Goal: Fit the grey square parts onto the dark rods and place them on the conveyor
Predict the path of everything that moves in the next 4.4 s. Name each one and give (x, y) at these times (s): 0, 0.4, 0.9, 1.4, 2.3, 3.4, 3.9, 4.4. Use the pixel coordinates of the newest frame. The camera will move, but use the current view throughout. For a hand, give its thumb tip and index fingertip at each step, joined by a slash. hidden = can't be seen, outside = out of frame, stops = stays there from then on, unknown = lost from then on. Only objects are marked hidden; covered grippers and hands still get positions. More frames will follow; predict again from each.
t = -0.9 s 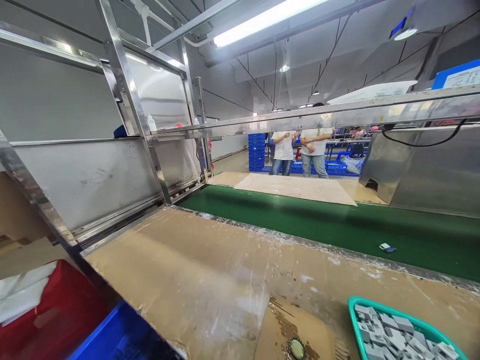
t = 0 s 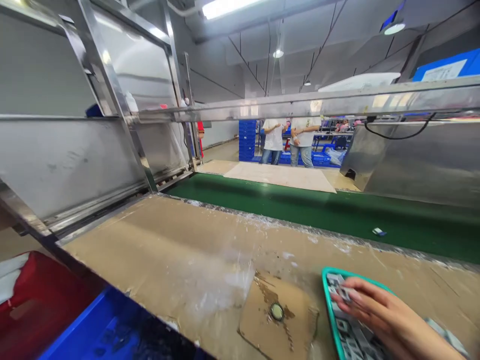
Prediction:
grey square part: (343, 293) (313, 281) (272, 302) (270, 300) (271, 322) (354, 238) stops
dark blue rod: hidden hidden (231, 336) (246, 325) (274, 329) (352, 240) stops
grey square part: hidden hidden hidden hidden hidden hidden (335, 275) (294, 298)
right hand: (347, 287)/(338, 284) (319, 280)/(313, 273) (283, 309)/(278, 303) (277, 309)/(279, 304) (282, 336)/(282, 327) (333, 275)/(338, 276) (337, 277)/(328, 269) (297, 300)/(292, 296)

